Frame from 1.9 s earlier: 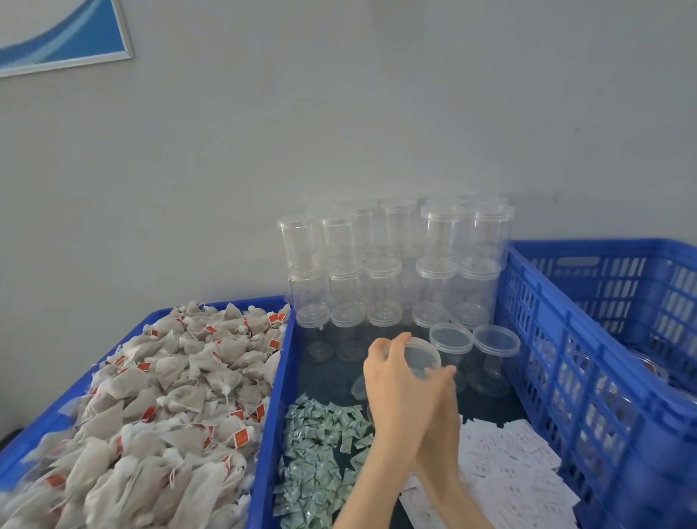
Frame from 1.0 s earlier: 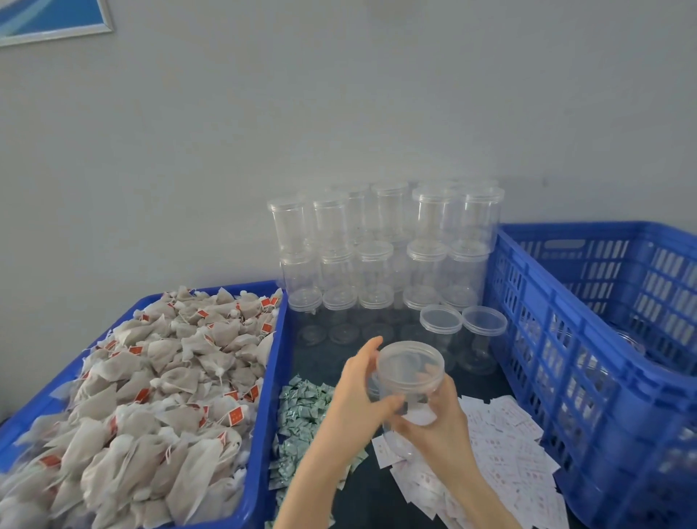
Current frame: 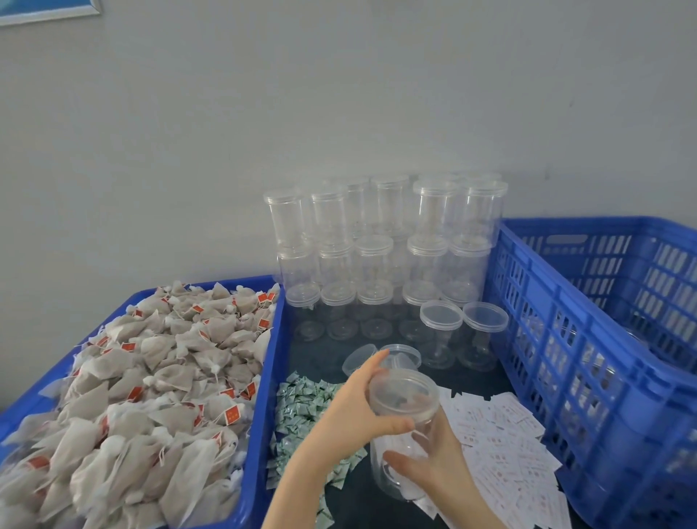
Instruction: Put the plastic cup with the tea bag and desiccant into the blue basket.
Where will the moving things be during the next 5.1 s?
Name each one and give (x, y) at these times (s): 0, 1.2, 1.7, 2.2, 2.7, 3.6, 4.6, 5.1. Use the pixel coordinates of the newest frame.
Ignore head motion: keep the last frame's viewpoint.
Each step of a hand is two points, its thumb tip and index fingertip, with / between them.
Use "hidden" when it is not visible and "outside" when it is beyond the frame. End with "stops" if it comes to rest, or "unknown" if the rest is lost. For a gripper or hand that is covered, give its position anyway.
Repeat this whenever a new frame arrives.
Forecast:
clear plastic cup: (401, 445) (404, 418) (407, 417) (424, 409) (407, 402) (343, 401) (305, 404) (306, 406)
clear plastic lid: (403, 394) (397, 381) (398, 378) (349, 331) (356, 353) (347, 355) stops
tea bag with red tag: hidden hidden hidden hidden hidden (268, 295) (279, 326) (307, 428)
left hand: (418, 427)/(393, 348) (430, 408)/(378, 335) (425, 404)/(400, 344) (362, 329)/(336, 333) (365, 346)/(344, 350) (259, 310)/(263, 300) (266, 324)/(279, 325) (295, 363)/(310, 357)
right hand: (378, 462)/(402, 405) (378, 430)/(405, 383) (370, 439)/(412, 379) (389, 425)/(429, 375) (381, 431)/(413, 373) (316, 443)/(346, 372) (283, 443)/(312, 374) (285, 443)/(314, 369)

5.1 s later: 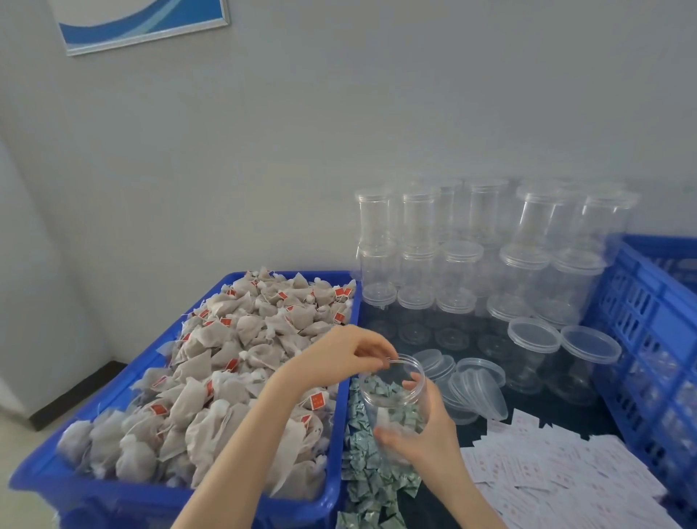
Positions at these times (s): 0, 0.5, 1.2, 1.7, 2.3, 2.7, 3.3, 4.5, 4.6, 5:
clear plastic cup: (392, 406) (390, 413) (389, 407) (392, 407) (384, 411) (374, 412) (374, 416) (379, 425) stops
tea bag with red tag: hidden (319, 385) (394, 395) (401, 415) (394, 421) (383, 421) (385, 425) hidden hidden hidden
tea bag with red tag: hidden hidden hidden hidden (283, 328) (294, 317) (345, 326) (386, 438) stops
tea bag with red tag: hidden hidden hidden hidden hidden hidden hidden (322, 337) (322, 337) (332, 309)
left hand: (384, 362)/(400, 357) (313, 393)/(317, 390) (389, 384)/(397, 378) (308, 354)/(324, 345) (275, 352)/(290, 334) (286, 304)/(299, 293) (337, 306)/(346, 287) (315, 351)/(325, 337) (313, 346)/(324, 337) (330, 306)/(336, 288)
right hand: (372, 439)/(400, 370) (366, 452)/(396, 388) (368, 439)/(392, 375) (367, 438)/(401, 372) (358, 448)/(392, 381) (351, 448)/(380, 382) (351, 450)/(381, 381) (357, 470)/(387, 390) (355, 477)/(385, 394) (351, 472)/(384, 393)

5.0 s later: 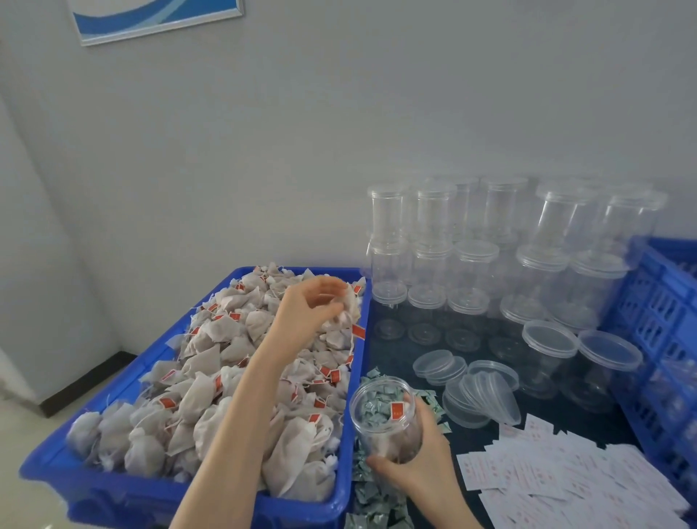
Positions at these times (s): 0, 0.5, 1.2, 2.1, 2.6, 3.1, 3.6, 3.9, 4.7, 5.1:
clear plastic cup: (387, 426) (392, 421) (402, 412) (402, 411) (403, 415) (407, 415) (462, 431) (490, 438) (538, 450) (538, 459)
tea bag with red tag: (345, 307) (390, 410) (401, 420) (401, 418) (403, 421) (406, 420) hidden hidden hidden hidden
tea bag with red tag: hidden hidden hidden hidden (313, 315) (367, 329) (471, 420) (497, 434) (544, 454) (542, 463)
left hand: (343, 304)/(350, 285) (393, 402)/(403, 397) (299, 357)/(304, 351) (307, 342)/(308, 324) (304, 337)/(304, 297) (354, 308)/(372, 304) (461, 412)/(475, 420) (486, 412)/(501, 416) (421, 435)/(426, 432) (412, 429)/(420, 428)
right hand: (362, 474)/(396, 394) (362, 450)/(397, 383) (377, 452)/(411, 383) (373, 449)/(410, 384) (375, 454)/(410, 387) (378, 451)/(413, 390) (430, 468)/(462, 397) (456, 464)/(493, 400) (499, 473)/(544, 429) (504, 492)/(545, 428)

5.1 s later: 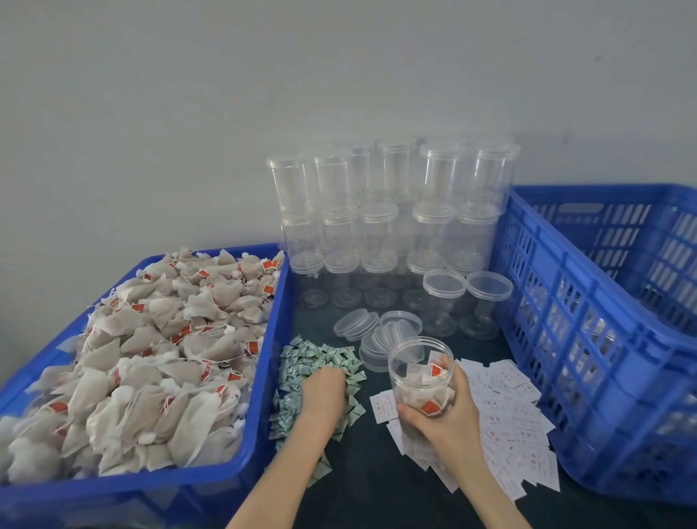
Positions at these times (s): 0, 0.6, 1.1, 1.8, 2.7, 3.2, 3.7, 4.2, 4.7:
clear plastic cup: (421, 384) (412, 391) (415, 392) (474, 382) (469, 384) (462, 383) (459, 389) (466, 366) (475, 327)
tea bag with red tag: (425, 386) (416, 393) (417, 398) (479, 390) (473, 391) (466, 392) (461, 397) (472, 376) (472, 330)
small green desiccant packet: hidden (314, 349) (402, 375) hidden hidden hidden hidden hidden hidden
white paper label: hidden hidden hidden (414, 392) (417, 378) (428, 336) (457, 371) (452, 356) hidden
left hand: (328, 384)/(337, 382) (325, 364)/(323, 363) (391, 363)/(400, 365) (393, 395)/(391, 394) (411, 384)/(417, 379) (437, 330)/(446, 318) (461, 372)/(474, 376) (475, 361)/(469, 309) (498, 348)/(469, 281)
right hand: (393, 416)/(429, 358) (386, 423)/(421, 364) (388, 421)/(420, 367) (443, 413)/(480, 364) (437, 417)/(477, 363) (431, 416)/(472, 359) (428, 421)/(463, 358) (433, 405)/(465, 347) (495, 321)/(486, 282)

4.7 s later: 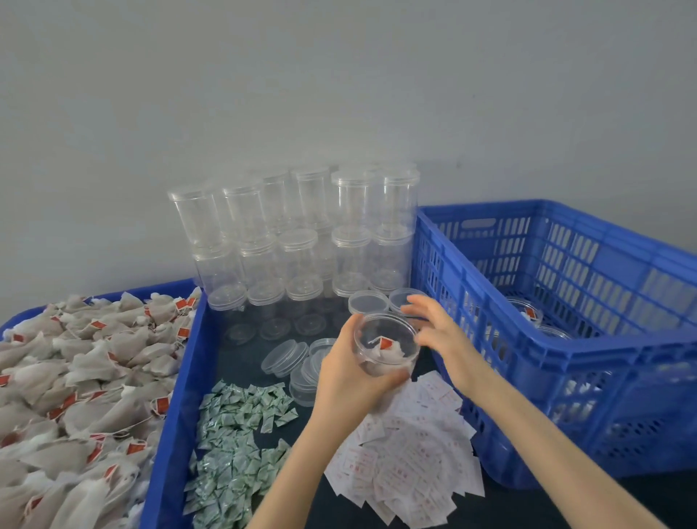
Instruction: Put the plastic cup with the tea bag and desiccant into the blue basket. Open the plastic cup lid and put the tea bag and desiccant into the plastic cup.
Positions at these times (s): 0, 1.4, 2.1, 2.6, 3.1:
clear plastic cup: (386, 354) (495, 244) (491, 289) (495, 291) (499, 293)
tea bag with red tag: (386, 356) (496, 260) hidden hidden hidden
clear plastic cup: (368, 313) (368, 313) (368, 313) (366, 324) (367, 328)
left hand: (410, 370)/(377, 308) (391, 351)/(409, 344) (365, 316)/(381, 309) (373, 320)/(346, 291) (383, 320)/(349, 300)
right hand: (405, 344)/(396, 305) (471, 232)/(507, 210) (487, 298)/(487, 279) (482, 292)/(482, 273) (449, 228)/(463, 240)

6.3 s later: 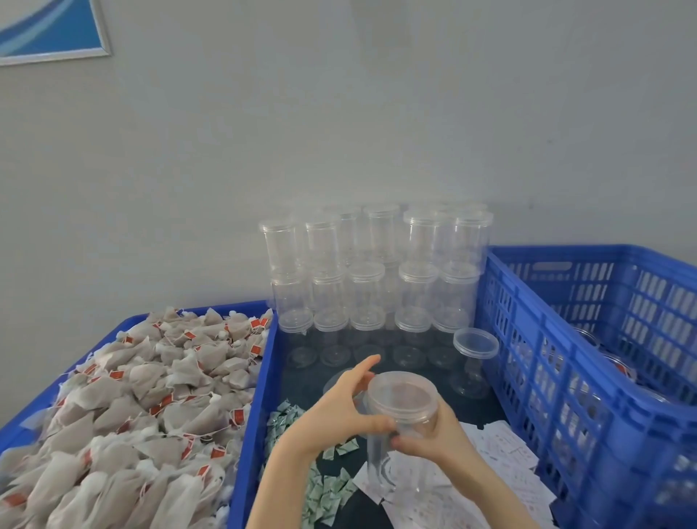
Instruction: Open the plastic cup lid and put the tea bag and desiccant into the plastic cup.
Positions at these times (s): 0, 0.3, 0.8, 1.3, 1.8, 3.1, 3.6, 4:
clear plastic lid: hidden (396, 391) (404, 407) (404, 410) (402, 408) (379, 375) (331, 376) (335, 381)

